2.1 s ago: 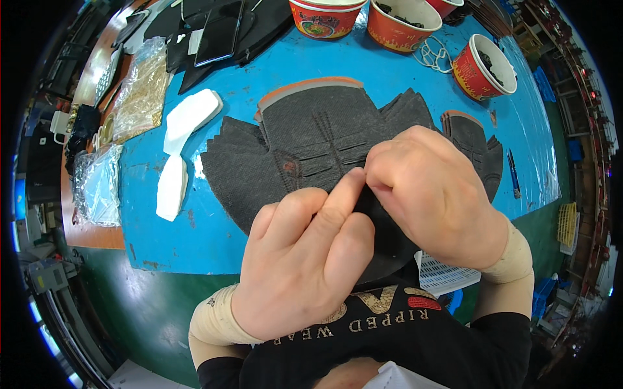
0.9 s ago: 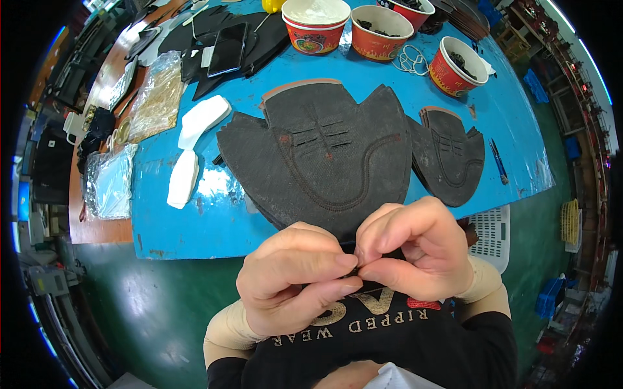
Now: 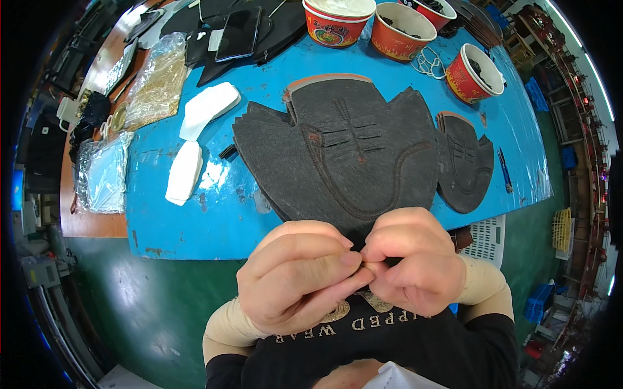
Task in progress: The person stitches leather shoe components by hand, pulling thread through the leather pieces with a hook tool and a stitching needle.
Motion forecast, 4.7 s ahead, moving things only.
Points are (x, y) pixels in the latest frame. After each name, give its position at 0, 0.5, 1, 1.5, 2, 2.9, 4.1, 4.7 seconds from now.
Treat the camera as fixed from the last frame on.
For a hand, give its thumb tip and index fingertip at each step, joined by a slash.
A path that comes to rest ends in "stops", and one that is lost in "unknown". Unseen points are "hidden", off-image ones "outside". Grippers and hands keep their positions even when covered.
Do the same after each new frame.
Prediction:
small bunch of black strips: (362, 261) (331, 244) (325, 250) hidden hidden hidden hidden hidden
thin black strip: (363, 254) (343, 238) (361, 230) (346, 159) (343, 160) (341, 158) (339, 154) hidden
left hand: (357, 273)/(352, 262) (338, 252)/(328, 235) (338, 253)/(327, 237) (322, 236)/(334, 221) (319, 227)/(331, 212) (330, 208)/(333, 199) (288, 218)/(290, 215) (289, 213)/(283, 202)
right hand: (361, 265)/(381, 273) (363, 240)/(395, 215) (376, 231)/(427, 196) (369, 160)/(381, 160) (367, 165)/(373, 163) (376, 192)/(370, 184) (433, 147)/(451, 129) (416, 153)/(434, 118)

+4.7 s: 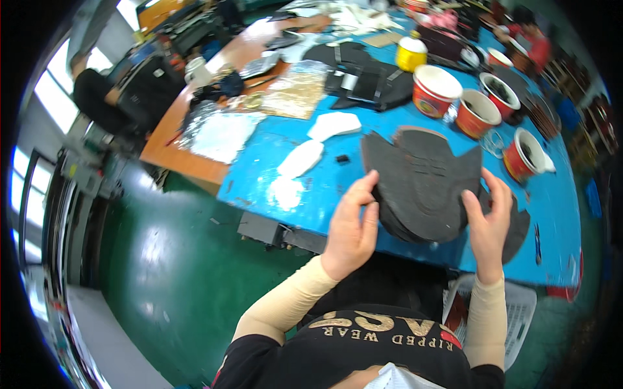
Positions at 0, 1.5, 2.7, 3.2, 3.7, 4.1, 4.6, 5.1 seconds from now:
black leather shoe upper with brown underside: (424, 183) (441, 158) (459, 189) (475, 220) (488, 214) (489, 215) (493, 232) (485, 233)
small bunch of black strips: hidden hidden (423, 206) (424, 213) (442, 203) (445, 216) (450, 240) (434, 243)
thin black strip: hidden hidden (475, 191) (489, 229) (500, 215) (502, 218) hidden hidden
thin black strip: hidden hidden (460, 188) (470, 214) (486, 202) (488, 208) (492, 235) (481, 243)
left hand: (372, 207)/(372, 196) (404, 198)/(407, 189) (421, 210)/(425, 207) (420, 214)/(422, 211) (443, 209)/(444, 203) (446, 221)/(445, 214) (452, 246)/(449, 233) (437, 247)/(432, 232)
right hand: (465, 195)/(481, 172) (474, 202)/(470, 184) (442, 255)/(447, 243) (470, 297)/(477, 290) (476, 292)/(493, 283) (472, 288)/(488, 288) (486, 263)/(500, 246) (487, 253)/(516, 238)

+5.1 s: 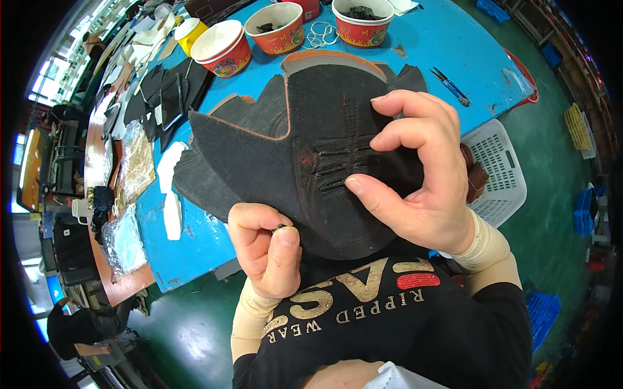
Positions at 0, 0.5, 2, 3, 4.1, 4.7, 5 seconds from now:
black leather shoe upper with brown underside: (336, 165) (314, 179) (332, 177) (450, 82) (371, 94) stops
small bunch of black strips: (280, 227) (266, 236) (264, 212) (314, 233) (282, 206) (271, 197) (273, 205)
thin black strip: hidden hidden (351, 184) (458, 72) hidden hidden hidden
thin black strip: (333, 187) (313, 201) (312, 180) (439, 67) hidden hidden hidden
left hand: (287, 229)/(270, 218) (273, 240)/(261, 231) (269, 216)/(255, 207) (309, 234)/(308, 224) (278, 217)/(279, 196) (272, 209)/(269, 189) (280, 211)/(271, 204)
right hand: (364, 178)/(383, 139) (334, 183)/(362, 142) (444, 137)/(439, 109) (488, 79)/(486, 68) (349, 165)/(342, 124) (290, 192)/(303, 159) (294, 190)/(309, 152)

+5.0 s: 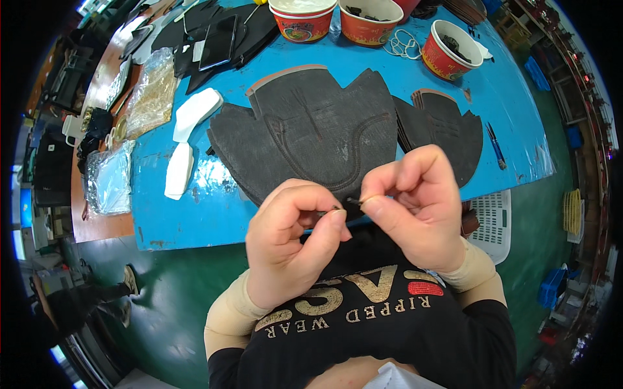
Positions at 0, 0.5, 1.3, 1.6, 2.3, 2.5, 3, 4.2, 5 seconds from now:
small bunch of black strips: (333, 209) (327, 207) hidden hidden (338, 227) (326, 222) hidden hidden hidden
thin black strip: (353, 201) (329, 128) (336, 128) (336, 127) (330, 128) stops
left hand: (338, 217)/(333, 208) (310, 211)/(316, 200) (327, 183)/(331, 169) (325, 182)/(330, 168) (338, 241)/(338, 227) (326, 234)/(324, 219) (285, 199)/(293, 167) (288, 192)/(296, 149) (280, 185)/(297, 143)
right hand: (369, 204)/(400, 173) (353, 130)/(359, 121) (369, 130)/(364, 113) (371, 151)/(353, 128) (347, 245)/(355, 229) (337, 233)/(346, 220) (343, 132)/(332, 121) (347, 153)/(332, 142) (387, 145)/(387, 135)

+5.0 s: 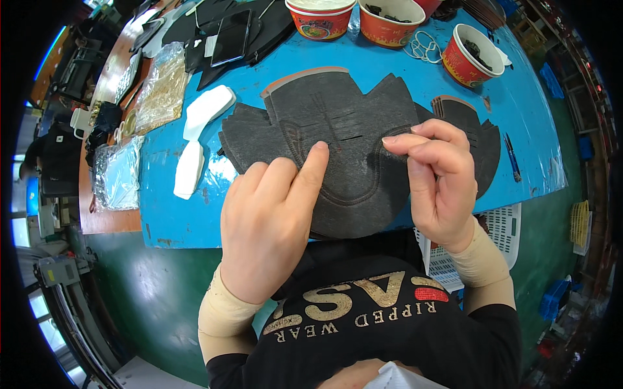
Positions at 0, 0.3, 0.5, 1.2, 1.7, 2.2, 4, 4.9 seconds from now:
small bunch of black strips: hidden hidden hidden (335, 212) (331, 212) (355, 238) hidden hidden
left hand: (294, 192)/(313, 150) (303, 188)/(318, 149) (298, 190)/(315, 160) (322, 224)/(334, 186) (326, 224)/(330, 193) (350, 241)/(358, 225) (321, 213)/(335, 202) (321, 176)/(336, 158)
right hand: (407, 156)/(409, 148) (414, 165)/(419, 157) (416, 175)/(426, 166) (346, 227)/(353, 206) (350, 221)/(365, 197) (368, 229)/(386, 226) (380, 131)/(379, 122) (383, 135)/(376, 128)

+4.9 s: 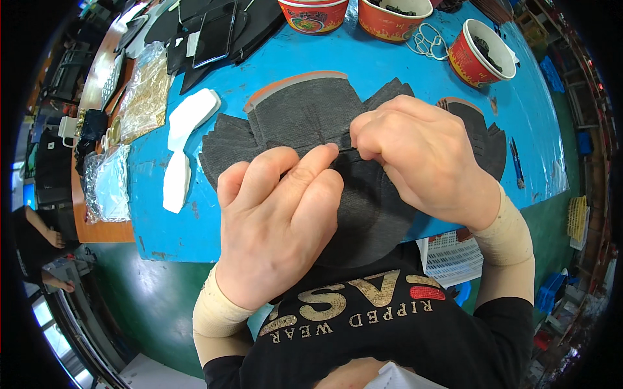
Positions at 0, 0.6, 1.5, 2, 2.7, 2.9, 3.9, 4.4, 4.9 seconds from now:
thin black strip: (347, 149) (351, 147) (350, 161) (347, 158) (342, 154) stops
thin black strip: hidden hidden hidden hidden (356, 264) (348, 244) (315, 159) (315, 161) (320, 157)
left hand: (314, 196)/(331, 181) (311, 202)/(332, 184) (331, 200)/(338, 180) (323, 195)/(338, 176) (344, 282)/(345, 267) (342, 278)/(343, 266) (295, 233)/(296, 230) (292, 236)/(295, 227) (294, 214)/(301, 207)
right hand: (384, 149)/(377, 146) (391, 158)/(386, 146) (378, 155)/(369, 146) (373, 158)/(361, 147) (355, 276)/(374, 272) (356, 264)/(364, 276) (352, 157)/(335, 151) (353, 161)/(334, 152) (395, 110)/(383, 99)

